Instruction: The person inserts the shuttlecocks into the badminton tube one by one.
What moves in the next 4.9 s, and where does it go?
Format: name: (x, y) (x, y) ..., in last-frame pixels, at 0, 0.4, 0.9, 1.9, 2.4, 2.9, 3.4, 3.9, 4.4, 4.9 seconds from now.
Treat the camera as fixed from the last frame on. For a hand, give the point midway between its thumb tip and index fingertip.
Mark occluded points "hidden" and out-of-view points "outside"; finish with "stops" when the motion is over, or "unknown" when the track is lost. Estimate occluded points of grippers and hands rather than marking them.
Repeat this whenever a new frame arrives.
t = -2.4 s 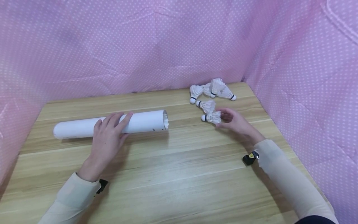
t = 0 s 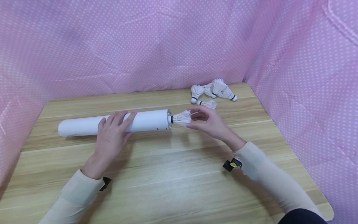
white feather shuttlecock: (181, 118) (176, 119) (176, 119) (175, 120) (175, 120) (173, 119) (171, 119) hidden hidden hidden
right hand: (187, 118) (178, 120) (175, 120) (176, 120) (173, 119) (171, 119) (170, 121) (175, 120) (195, 114) (209, 106)

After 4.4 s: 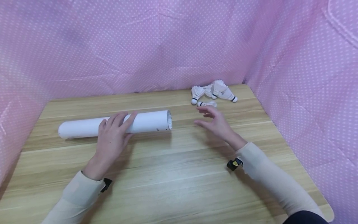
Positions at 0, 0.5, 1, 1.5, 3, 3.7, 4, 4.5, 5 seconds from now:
white feather shuttlecock: (208, 105) (208, 105) (208, 107) (208, 107) (210, 106) (207, 108) (203, 110) (191, 118) (180, 123)
right hand: (195, 115) (209, 107) (210, 107) (209, 108) (212, 105) (211, 108) (207, 111) (195, 119) (181, 122)

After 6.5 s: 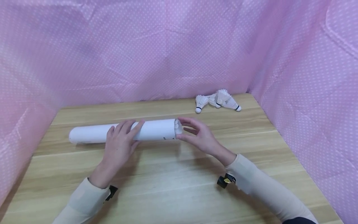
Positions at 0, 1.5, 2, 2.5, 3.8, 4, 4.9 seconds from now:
white badminton tube: (124, 132) (122, 132) (120, 133) (119, 134) stops
white feather shuttlecock: (200, 103) (200, 103) (200, 103) (201, 103) (190, 115) (188, 117) (188, 120)
right hand: (176, 128) (177, 126) (192, 117) (204, 103) (195, 113) (193, 118) (191, 118)

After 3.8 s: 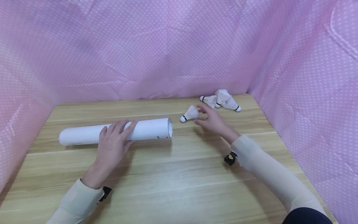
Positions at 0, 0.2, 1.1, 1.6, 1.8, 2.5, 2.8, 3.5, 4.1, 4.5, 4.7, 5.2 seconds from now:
white feather shuttlecock: (190, 114) (188, 116) (187, 119) (187, 119) (186, 120) (189, 121) (191, 122) (185, 126) (179, 127) (176, 127) (175, 127) (173, 127)
right hand: (195, 112) (193, 117) (191, 118) (190, 118) (190, 118) (193, 119) (196, 120) (193, 124) (185, 126) (180, 126) (178, 127) (173, 127)

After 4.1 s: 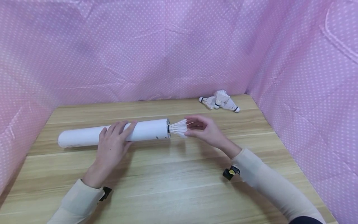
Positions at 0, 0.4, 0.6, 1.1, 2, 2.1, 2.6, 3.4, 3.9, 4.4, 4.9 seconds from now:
white feather shuttlecock: (178, 128) (175, 128) (174, 128) (172, 128) (170, 129) (170, 129) (170, 129) (171, 130) hidden hidden hidden
right hand: (184, 127) (179, 128) (177, 128) (172, 128) (168, 128) (169, 128) (168, 128) (168, 129) (186, 118) (222, 101) (223, 101)

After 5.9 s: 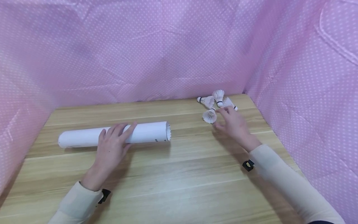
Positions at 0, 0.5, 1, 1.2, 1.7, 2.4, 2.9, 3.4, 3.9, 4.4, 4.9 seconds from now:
white feather shuttlecock: (210, 116) (212, 113) (211, 111) (211, 111) (210, 112) (209, 113) (208, 118) (198, 123) (184, 127) (174, 130) (170, 131)
right hand: (215, 118) (208, 120) (204, 120) (205, 119) (209, 117) (209, 116) (205, 118) (201, 121) (190, 126) (177, 129) (169, 130)

